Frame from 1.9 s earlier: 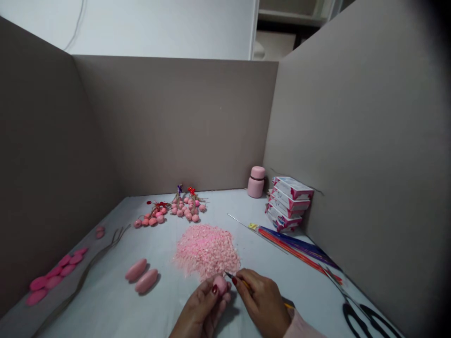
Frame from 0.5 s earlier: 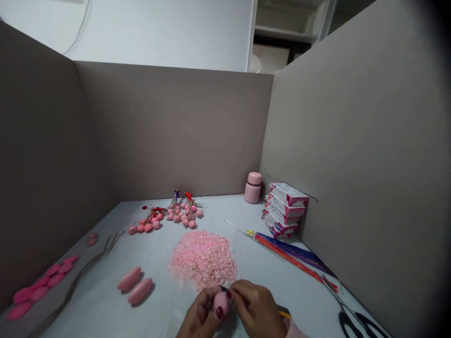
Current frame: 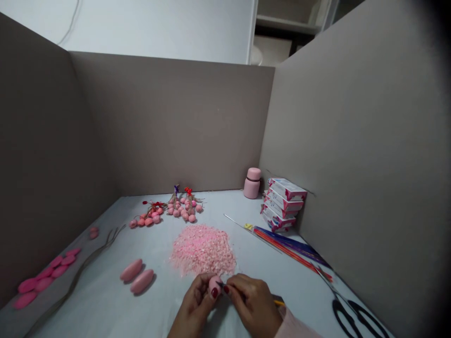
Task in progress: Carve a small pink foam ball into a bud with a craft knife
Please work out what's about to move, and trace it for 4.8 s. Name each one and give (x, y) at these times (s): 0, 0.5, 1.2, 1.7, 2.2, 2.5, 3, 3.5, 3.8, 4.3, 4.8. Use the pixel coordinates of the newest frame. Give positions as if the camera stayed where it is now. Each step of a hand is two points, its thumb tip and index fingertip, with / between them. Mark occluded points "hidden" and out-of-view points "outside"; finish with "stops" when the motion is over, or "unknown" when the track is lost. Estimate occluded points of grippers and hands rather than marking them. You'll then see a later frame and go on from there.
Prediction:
yellow-handled craft knife: (244, 292) (246, 277) (244, 283) (242, 290) (239, 296) (239, 297) (242, 286) (238, 298) (238, 297) (241, 291) (243, 288)
left hand: (217, 285)/(220, 282) (211, 279)/(213, 274) (212, 280)/(212, 269) (217, 288)/(216, 271) (221, 292)/(214, 280) (220, 293)/(213, 289) (221, 293)/(213, 290) (221, 293)/(213, 288) (221, 291)/(213, 288) (219, 291)/(213, 287) (219, 293)/(215, 290)
right hand: (227, 285)/(225, 298) (236, 275)/(234, 277) (233, 275)/(228, 283) (230, 284)/(228, 298) (227, 294)/(224, 305) (226, 294)/(225, 306) (231, 280)/(230, 294) (225, 295)/(224, 307) (225, 292)/(223, 305) (229, 286)/(228, 299) (231, 284)/(230, 297)

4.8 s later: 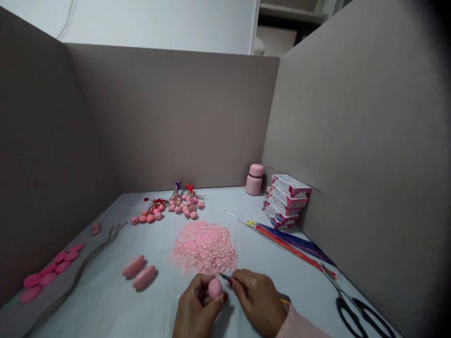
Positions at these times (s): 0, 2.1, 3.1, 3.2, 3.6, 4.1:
small pink foam ball: (215, 287) (174, 269) (215, 279) (213, 281) (209, 275) (212, 277)
left hand: (222, 291)/(217, 287) (182, 262)/(180, 264) (217, 285)/(216, 272) (217, 282)/(216, 275) (207, 272)/(211, 277) (213, 277)/(214, 276)
right hand: (234, 281)/(233, 295) (234, 275)/(230, 286) (229, 286)/(227, 296) (229, 287)/(227, 299) (233, 281)/(232, 297) (233, 280)/(233, 296)

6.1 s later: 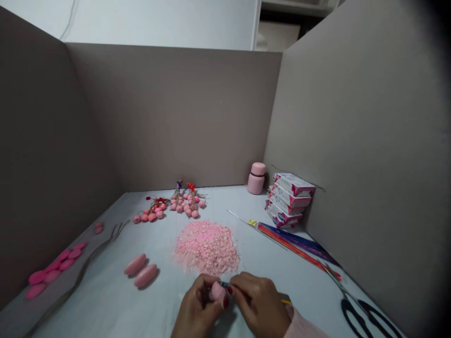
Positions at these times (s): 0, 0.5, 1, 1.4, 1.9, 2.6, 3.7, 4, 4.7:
small pink foam ball: (218, 291) (218, 288) (219, 291) (215, 281) (215, 282) (214, 282) (213, 281) (214, 281) (215, 286)
left hand: (228, 297)/(222, 291) (224, 294)/(220, 291) (226, 296)/(221, 293) (220, 287)/(220, 277) (220, 285)/(219, 274) (220, 287)/(218, 274) (222, 287)/(219, 283) (221, 287)/(217, 276) (224, 291)/(217, 284)
right hand: (233, 287)/(232, 300) (232, 293)/(230, 306) (235, 279)/(235, 295) (233, 281)/(233, 296) (232, 290)/(229, 303) (232, 285)/(229, 296) (238, 275)/(235, 286) (230, 290)/(228, 301) (231, 292)/(226, 300)

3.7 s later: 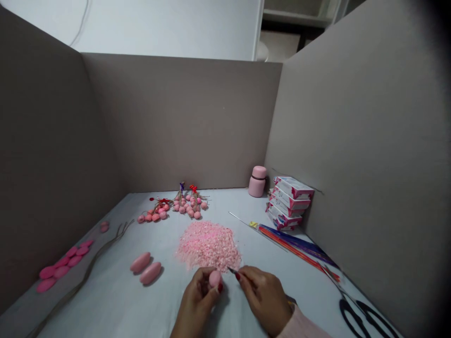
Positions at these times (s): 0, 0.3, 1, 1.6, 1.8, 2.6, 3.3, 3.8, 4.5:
small pink foam ball: (215, 279) (216, 279) (217, 284) (218, 285) (216, 282) (222, 289) (218, 276) stops
yellow-handled craft knife: (250, 282) (245, 292) (242, 293) (248, 282) (244, 291) (250, 280) (244, 291) stops
right hand: (239, 273)/(236, 284) (231, 288)/(229, 299) (232, 290)/(228, 298) (238, 275)/(237, 291) (233, 285)/(230, 296) (239, 274)/(238, 288) (232, 286)/(229, 297) (233, 281)/(230, 295) (232, 285)/(229, 297)

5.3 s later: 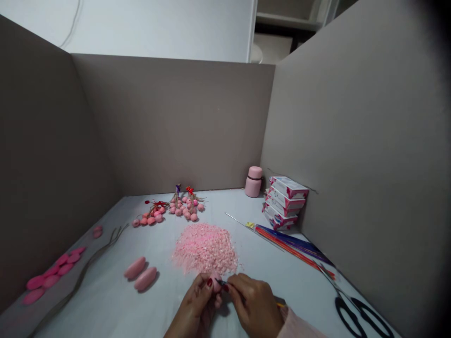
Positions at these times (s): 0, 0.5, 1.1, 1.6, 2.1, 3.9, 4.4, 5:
yellow-handled craft knife: (242, 290) (242, 290) (243, 286) (240, 296) (241, 292) (259, 267) (267, 258) (244, 289)
left hand: (215, 282)/(215, 284) (213, 281)/(214, 274) (217, 286)/(221, 293) (215, 282)/(216, 283) (213, 279)/(217, 287) unknown
right hand: (230, 285)/(226, 296) (231, 285)/(227, 297) (233, 279)/(231, 293) (228, 292)/(228, 306) (229, 286)/(227, 299) (245, 256)/(247, 267) (254, 250)/(253, 259) (232, 284)/(225, 286)

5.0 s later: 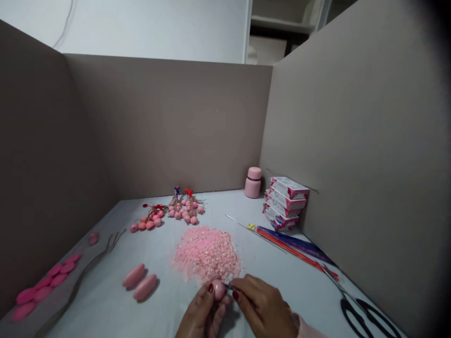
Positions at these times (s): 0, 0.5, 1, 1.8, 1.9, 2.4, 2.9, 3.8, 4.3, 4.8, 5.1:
left hand: (216, 286)/(219, 284) (220, 291)/(219, 280) (221, 290)/(221, 284) (220, 288)/(220, 290) (221, 288)/(222, 289) (220, 291)/(221, 284) (221, 290)/(222, 282) (227, 298)/(225, 294) (229, 297)/(225, 296) (227, 299)/(225, 295) (225, 296)/(222, 288)
right hand: (236, 290)/(229, 292) (239, 291)/(234, 298) (236, 298)/(231, 305) (235, 296)/(230, 304) (235, 297)/(230, 305) (241, 282)/(237, 290) (238, 293)/(232, 299) (238, 290)/(235, 298) (236, 299)/(234, 310) (241, 284)/(240, 296) (235, 298)/(232, 308)

